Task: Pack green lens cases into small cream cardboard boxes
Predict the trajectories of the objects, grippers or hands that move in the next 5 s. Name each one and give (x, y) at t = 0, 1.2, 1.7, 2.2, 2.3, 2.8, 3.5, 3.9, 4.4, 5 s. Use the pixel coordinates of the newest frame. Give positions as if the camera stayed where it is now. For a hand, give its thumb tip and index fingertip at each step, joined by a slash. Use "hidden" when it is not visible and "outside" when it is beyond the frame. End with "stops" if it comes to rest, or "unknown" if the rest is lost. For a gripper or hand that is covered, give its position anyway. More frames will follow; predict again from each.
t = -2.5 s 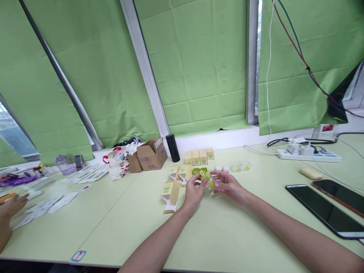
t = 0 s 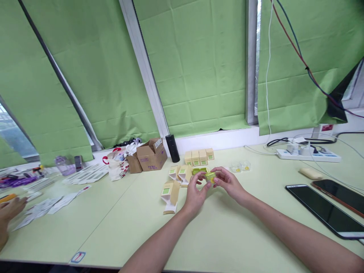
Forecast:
green lens case with clear base: (209, 179) (210, 179) (210, 179) (209, 185) (210, 187) stops
small cream cardboard box: (171, 196) (171, 196) (171, 196) (171, 196) (171, 196) (171, 196) (171, 196) (174, 198) (190, 165) (218, 167)
left hand: (211, 182)/(206, 174) (211, 182)/(204, 171) (210, 184)/(205, 171) (208, 189)/(207, 179) (209, 191)/(208, 180) (210, 192)/(208, 180) (177, 181)/(171, 174) (173, 194)/(172, 181) (187, 174)/(187, 162) (210, 182)/(212, 170)
right hand: (213, 179)/(212, 173) (212, 181)/(216, 167) (211, 184)/(214, 167) (221, 185)/(217, 171) (222, 185)/(217, 172) (224, 187)/(218, 174) (224, 185)/(218, 173) (222, 182)/(220, 170) (220, 176)/(218, 168) (214, 175)/(215, 173)

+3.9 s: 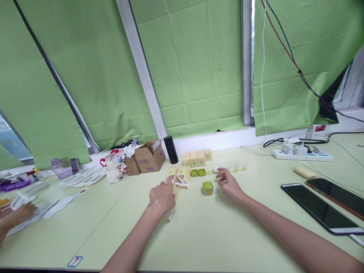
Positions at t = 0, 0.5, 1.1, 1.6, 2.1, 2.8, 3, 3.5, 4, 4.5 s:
small cream cardboard box: (172, 199) (187, 167) (215, 168) (210, 174) (207, 181) (198, 174) (193, 167) (201, 173) (204, 174) (206, 174)
left hand: (172, 195)/(170, 183) (185, 175)/(185, 163) (207, 183)/(209, 171) (199, 179)/(198, 164) (200, 182)/(201, 175) (202, 181)/(194, 169) (197, 176)/(192, 166) (196, 172)/(192, 163) (199, 173)/(196, 168) (200, 178)/(196, 168)
right hand: (220, 183)/(217, 171) (217, 177)/(215, 169) (212, 175)/(212, 173) (215, 180)/(213, 166) (218, 179)/(215, 167) (218, 181)/(215, 173) (218, 180)/(215, 172) (215, 182)/(211, 170) (216, 182)/(208, 172) (216, 178)/(209, 170)

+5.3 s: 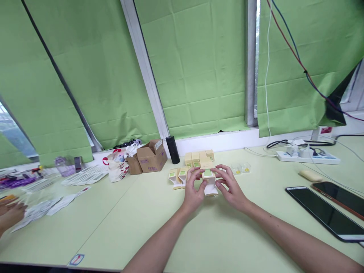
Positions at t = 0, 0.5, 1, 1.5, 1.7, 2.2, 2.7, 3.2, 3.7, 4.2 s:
left hand: (206, 180)/(205, 172) (205, 180)/(205, 172) (206, 181)/(206, 173) (208, 182)/(207, 172) (212, 190)/(207, 168) (213, 188)/(206, 168) (208, 183)/(203, 170) (207, 182)/(203, 172) stops

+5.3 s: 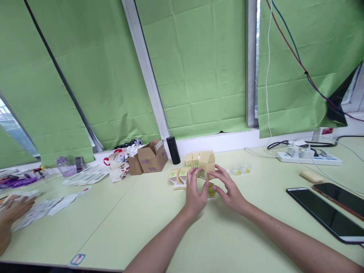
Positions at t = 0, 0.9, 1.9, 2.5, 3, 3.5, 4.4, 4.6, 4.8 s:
green lens case with clear base: (212, 191) (210, 190) (219, 182) (220, 183) (220, 183) (224, 165) (215, 178) (215, 180) (214, 183)
small cream cardboard box: (207, 165) (198, 170) (209, 187) (209, 188) (210, 188) (213, 192) (215, 194) stops
left hand: (207, 181)/(202, 170) (199, 174)/(193, 168) (202, 179)/(200, 176) (200, 185)/(201, 174) (201, 188)/(202, 175) (202, 190)/(206, 177) stops
right hand: (214, 185)/(208, 174) (213, 191)/(206, 177) (224, 186)/(220, 179) (224, 187)/(220, 179) (223, 186)/(219, 179) (224, 168)/(226, 160) (219, 181)/(214, 172) (218, 184)/(212, 175) (219, 186)/(213, 178)

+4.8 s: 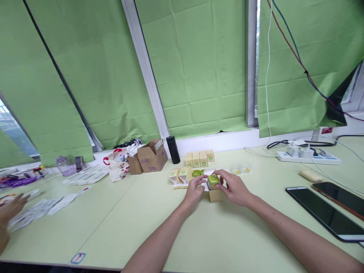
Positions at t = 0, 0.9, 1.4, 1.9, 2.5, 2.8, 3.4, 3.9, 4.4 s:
left hand: (204, 190)/(208, 176) (205, 190)/(208, 177) (205, 189)/(208, 177) (203, 184)/(208, 177) (210, 183)/(208, 177) (211, 182)/(207, 177) stops
right hand: (218, 186)/(213, 177) (216, 180)/(214, 184) (214, 183)/(213, 186) (216, 181)/(214, 185) (224, 180)/(220, 175) (224, 182)/(221, 174) (224, 183)/(221, 174) (220, 183)/(220, 174) (216, 182)/(218, 176)

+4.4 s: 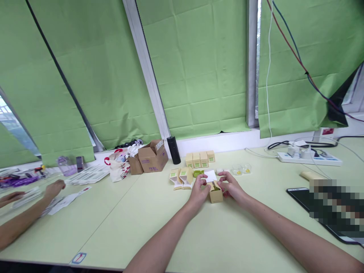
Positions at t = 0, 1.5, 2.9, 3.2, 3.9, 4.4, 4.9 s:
small cream cardboard box: (216, 194) (216, 194) (216, 193) (216, 193) (216, 192) (214, 189) (214, 187)
left hand: (213, 185)/(207, 178) (212, 185)/(208, 183) (212, 184)/(209, 181) (213, 185)/(209, 181) (212, 186)/(209, 181) (205, 183)/(205, 177) (203, 185)/(204, 178)
right hand: (216, 182)/(219, 176) (218, 178)/(217, 176) (217, 182)/(218, 183) (217, 184)/(218, 180) (218, 192)/(215, 176) (221, 186)/(218, 171) (221, 182)/(219, 173)

